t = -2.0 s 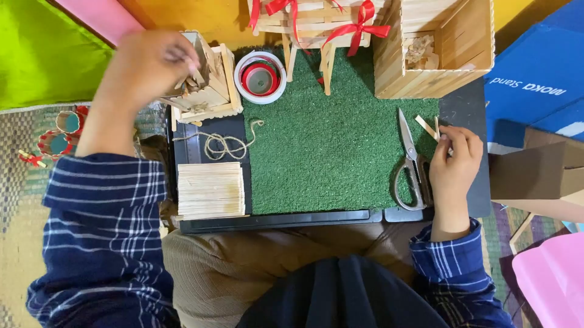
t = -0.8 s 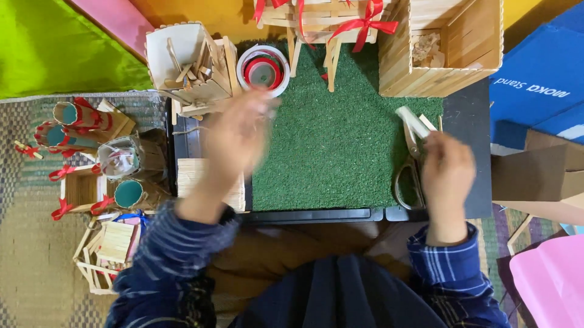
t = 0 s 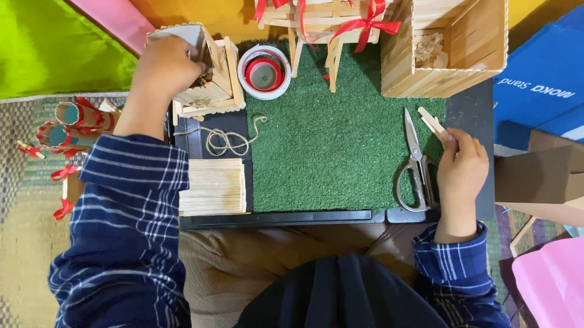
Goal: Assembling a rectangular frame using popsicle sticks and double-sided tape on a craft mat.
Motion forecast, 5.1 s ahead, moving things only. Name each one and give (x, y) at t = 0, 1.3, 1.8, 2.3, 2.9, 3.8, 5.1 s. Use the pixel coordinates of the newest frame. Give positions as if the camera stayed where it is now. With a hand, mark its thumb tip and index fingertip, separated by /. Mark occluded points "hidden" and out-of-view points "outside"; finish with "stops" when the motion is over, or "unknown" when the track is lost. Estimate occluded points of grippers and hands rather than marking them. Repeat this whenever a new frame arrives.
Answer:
bundle of wooden popsicle sticks: hidden (184, 59) (145, 8) (275, 136) (319, 144) (316, 151) (312, 154)
handful of wooden popsicle sticks: hidden hidden hidden (195, 87) (201, 80) (206, 73) (142, 9)
left hand: (201, 70)/(202, 68) (173, 35)/(177, 33) outside/(110, 3) (250, 117)/(247, 112) (189, 91)/(194, 79) (185, 81)/(198, 78) outside
right hand: (456, 140)/(451, 132) (455, 137)/(450, 131) (453, 136)/(450, 130) (440, 138)/(447, 127) (329, 151)/(327, 149) (328, 154)/(323, 148) (328, 128)/(321, 121)

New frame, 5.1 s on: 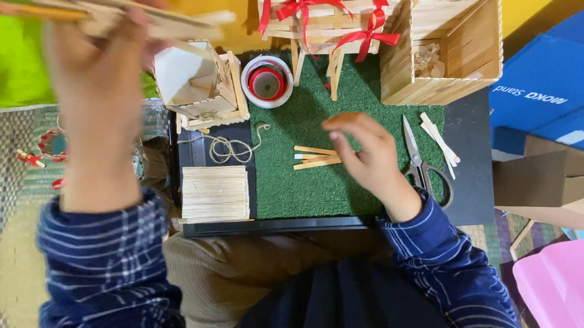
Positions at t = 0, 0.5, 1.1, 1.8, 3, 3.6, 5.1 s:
bundle of wooden popsicle sticks: (321, 158) (321, 158) (321, 158) (321, 158) (324, 161) (329, 148) (290, 152)
handful of wooden popsicle sticks: (155, 22) (309, 132) (310, 138) (316, 139) (318, 146) hidden hidden
yellow and blue pencil: (64, 13) (291, 122) (289, 132) (285, 132) (197, 54) (201, 62) (201, 62)
left hand: (144, 5)/outside (314, 125)/(309, 114) (274, 114)/(303, 111) (260, 112)/(291, 110) (199, 66)/(184, 42) (307, 159)/(302, 149) (302, 144)/(302, 133)
right hand: (333, 135)/(325, 128) (320, 158)/(321, 125) (325, 150)/(320, 147) (335, 148)/(326, 146) (339, 157)/(335, 131) (340, 162)/(334, 151) (338, 124)/(334, 109)

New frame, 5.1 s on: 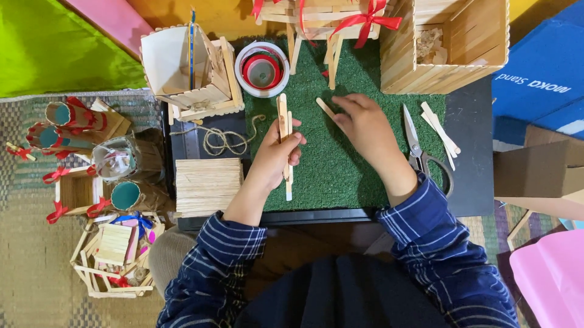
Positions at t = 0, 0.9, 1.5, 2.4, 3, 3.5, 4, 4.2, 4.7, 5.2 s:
bundle of wooden popsicle sticks: (286, 144) (296, 144) (306, 148) (281, 124) (276, 127) stops
pale popsicle stick: hidden hidden (316, 152) (341, 136) (316, 148) (306, 134) stops
left hand: (299, 136)/(298, 125) (307, 137)/(307, 125) (324, 148)/(321, 135) (281, 138)/(275, 115) (317, 154)/(319, 132) (305, 139)/(310, 122) (309, 139)/(310, 124) (304, 137)/(307, 121) (305, 139)/(309, 127) (304, 139)/(307, 127)
right hand: (336, 115)/(332, 99) (347, 124)/(344, 113) (327, 140)/(325, 127) (366, 111)/(364, 102) (347, 122)/(339, 110) (348, 126)/(341, 116) (350, 128)/(344, 117) (348, 128)/(342, 117) (349, 118)/(339, 111) (348, 113)/(339, 107)

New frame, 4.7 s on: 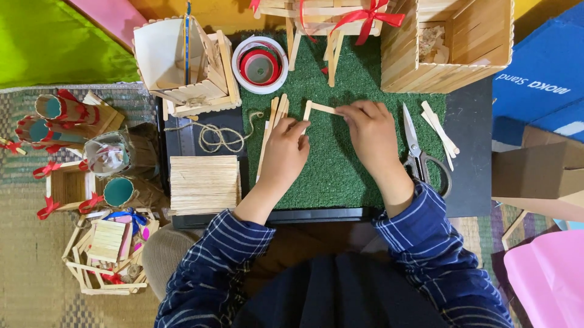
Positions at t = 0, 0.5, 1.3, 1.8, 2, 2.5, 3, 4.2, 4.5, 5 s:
left hand: (304, 137)/(308, 124) (302, 137)/(306, 124) (301, 136)/(304, 125) (281, 132)/(277, 122) (278, 130)/(275, 116) (282, 134)/(273, 118) (268, 125)/(262, 112) (276, 119)/(279, 111) (278, 128)/(278, 120) (272, 131)/(269, 120)
right hand: (349, 116)/(339, 109) (348, 111)/(339, 104) (348, 109)/(336, 104) (354, 108)/(341, 103) (355, 107)/(343, 102) (356, 108)/(343, 102) (357, 106)/(346, 101) (372, 112)/(370, 104) (368, 114)/(364, 106) (364, 120)/(363, 105)

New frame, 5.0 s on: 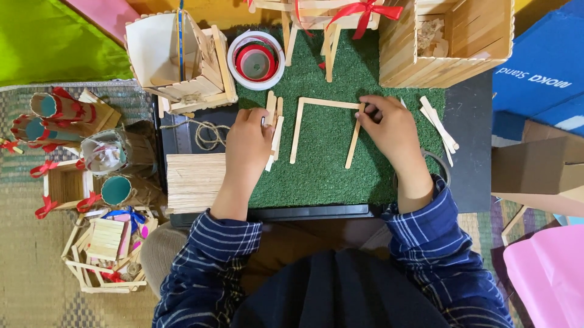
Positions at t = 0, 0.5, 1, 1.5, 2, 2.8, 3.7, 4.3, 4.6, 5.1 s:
pale popsicle stick: hidden (264, 117) (282, 117) (306, 129) (318, 165) stops
left hand: (269, 128)/(266, 117) (263, 124)/(259, 108) (280, 124)/(274, 100) (315, 142)/(301, 113) (289, 157)/(298, 152) (290, 165)/(294, 162) (287, 167)/(292, 163) (285, 166)/(293, 161) (284, 166)/(293, 163) (286, 161)/(289, 166)
right hand: (362, 117)/(361, 101) (365, 109)/(368, 93) (373, 106)/(370, 94) (325, 161)/(322, 150) (346, 171)/(339, 166) (350, 173)/(346, 166) (346, 171)/(343, 166) stops

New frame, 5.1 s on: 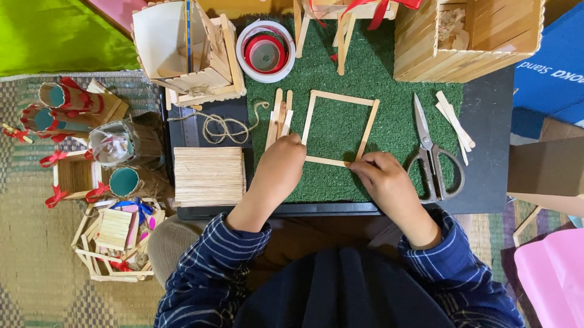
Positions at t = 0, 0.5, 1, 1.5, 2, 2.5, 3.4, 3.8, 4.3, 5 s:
pale popsicle stick: (308, 122) (305, 120) (301, 117) (315, 108) (336, 108) (317, 121) (318, 129) (310, 130) (305, 129) (312, 132)
pale popsicle stick: (328, 161) (328, 160) (318, 157) (320, 153) (333, 157) (331, 172) (372, 155) (359, 152) (351, 143) (340, 152)
left hand: (294, 156)/(297, 161) (291, 154)/(300, 152) (289, 144)/(294, 141) (295, 137)/(300, 138) (313, 142)/(317, 134) (311, 148)/(319, 145) (322, 158)/(321, 154) (320, 159)/(319, 146) (326, 152)/(318, 134) (324, 147)/(328, 148)
right hand: (357, 167)/(351, 166) (366, 160)/(357, 157) (339, 166)/(339, 160) (342, 166)/(336, 159) (353, 168)/(344, 158) (349, 168)/(343, 167) (381, 163)/(361, 157) (386, 156)/(340, 156) (338, 160)/(338, 157) (334, 160)/(331, 157)

